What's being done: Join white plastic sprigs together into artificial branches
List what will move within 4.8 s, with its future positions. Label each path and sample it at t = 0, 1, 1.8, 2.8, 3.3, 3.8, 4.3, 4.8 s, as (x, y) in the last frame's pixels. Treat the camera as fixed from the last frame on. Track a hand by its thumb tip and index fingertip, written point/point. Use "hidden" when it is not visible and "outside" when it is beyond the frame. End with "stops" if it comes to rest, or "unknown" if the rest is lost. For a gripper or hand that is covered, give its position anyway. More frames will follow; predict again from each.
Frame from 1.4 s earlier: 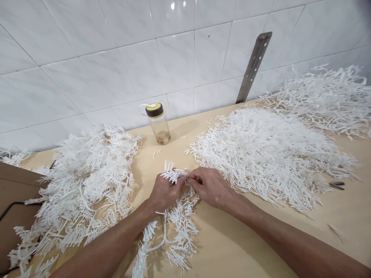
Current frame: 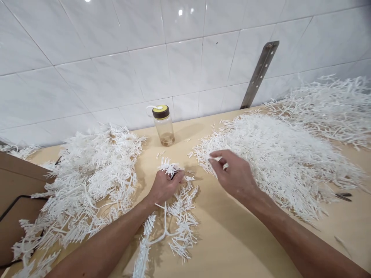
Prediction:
white plastic branch with sprigs: (173, 215) (174, 217) (170, 210) (172, 215) (171, 213) (169, 215) (171, 229) (170, 231)
left hand: (185, 172)/(182, 180) (188, 175)/(183, 184) (180, 167)/(174, 176) (186, 172)/(180, 179) (185, 169)/(176, 179) (188, 178)/(183, 180) (192, 197)/(185, 199) (195, 200)/(194, 202)
right hand: (211, 160)/(209, 158) (192, 183)/(193, 186) (188, 187)/(188, 193) (192, 179)/(191, 180) (186, 190)/(187, 198) (204, 167)/(202, 159) (192, 184)/(185, 173) (189, 182)/(185, 181)

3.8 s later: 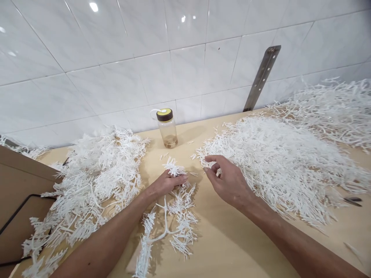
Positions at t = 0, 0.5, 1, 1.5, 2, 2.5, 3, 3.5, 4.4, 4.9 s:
white plastic branch with sprigs: (173, 215) (174, 230) (174, 231) (180, 223) (179, 219) (177, 218) (178, 220) (177, 219) (177, 218) (180, 219)
left hand: (192, 179)/(187, 182) (196, 199)/(188, 200) (198, 201)/(197, 203) (202, 195)/(197, 184) (199, 181)/(190, 186) (197, 177)/(190, 184) (198, 177)/(189, 186) (195, 183)/(192, 185) (193, 172)/(186, 179) (195, 175)/(191, 179)
right hand: (207, 169)/(205, 161) (195, 185)/(188, 174) (192, 183)/(188, 182) (200, 170)/(201, 175) (198, 171)/(200, 180) (196, 181)/(198, 185) (200, 178)/(201, 184) (206, 179)/(201, 183) (194, 176)/(198, 178) (194, 179)/(195, 184)

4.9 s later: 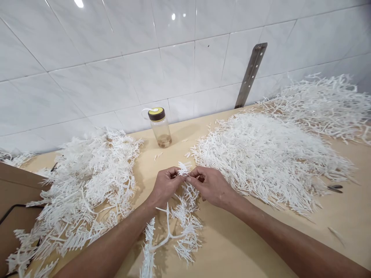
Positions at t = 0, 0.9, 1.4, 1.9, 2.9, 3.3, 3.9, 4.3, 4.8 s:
left hand: (190, 174)/(185, 178) (189, 175)/(186, 179) (184, 171)/(180, 176) (183, 169)/(179, 178) (187, 173)/(184, 179) (186, 173)/(183, 179) (182, 169)/(179, 176) (185, 172)/(182, 177) (186, 173)/(184, 177)
right hand: (189, 178)/(190, 182) (190, 181)/(194, 186) (190, 187)/(193, 189) (202, 163)/(202, 164) (185, 180)/(190, 183) (186, 180)/(188, 183) (193, 170)/(196, 174) (192, 172)/(191, 172) (190, 183)/(188, 185)

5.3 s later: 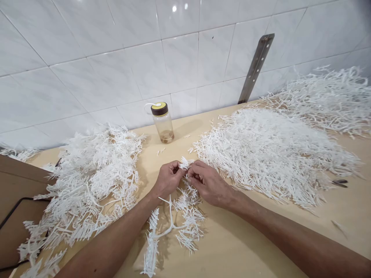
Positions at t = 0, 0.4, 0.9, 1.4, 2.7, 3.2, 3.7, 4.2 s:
right hand: (192, 178)/(192, 182) (193, 174)/(194, 177) (206, 159)/(204, 158) (194, 168)/(191, 170) (192, 174)/(187, 178) (199, 164)/(197, 163) (194, 168)/(193, 171) (196, 165)/(197, 171)

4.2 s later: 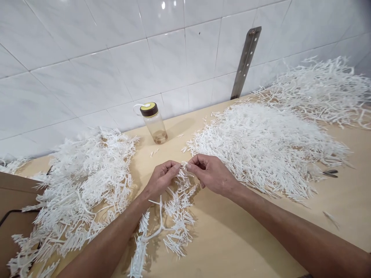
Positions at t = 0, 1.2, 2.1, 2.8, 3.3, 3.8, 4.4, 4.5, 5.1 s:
white plastic branch with sprigs: (169, 212) (169, 214) (169, 217) (167, 222) (168, 220) (169, 221) (167, 221) stops
left hand: (182, 165)/(182, 170) (185, 169)/(180, 172) (185, 170)/(181, 176) (186, 174)/(181, 177) (184, 170)/(182, 174) (188, 173)/(185, 177) (185, 173)/(180, 177) (185, 173)/(179, 178) (182, 170)/(179, 173)
right hand: (187, 166)/(190, 171) (188, 166)/(190, 171) (191, 167)/(189, 170) (208, 153)/(206, 157) (185, 171)/(182, 172) (190, 168)/(191, 174) (190, 167)/(192, 174) (190, 167)/(191, 174) (209, 151)/(209, 154)

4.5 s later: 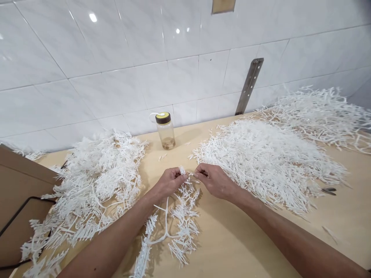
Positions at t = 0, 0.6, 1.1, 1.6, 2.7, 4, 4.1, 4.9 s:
left hand: (193, 176)/(186, 181) (190, 173)/(186, 177) (190, 171)/(187, 173) (192, 172)/(188, 175) (191, 173)/(188, 174) (191, 169)/(187, 178) (191, 169)/(187, 178) (187, 167)/(185, 173)
right hand: (196, 172)/(198, 178) (214, 159)/(215, 162) (197, 169)/(193, 170) (192, 176)/(193, 180) (221, 151)/(224, 153) (192, 174)/(196, 179) (192, 174)/(196, 178) (192, 176)/(187, 177)

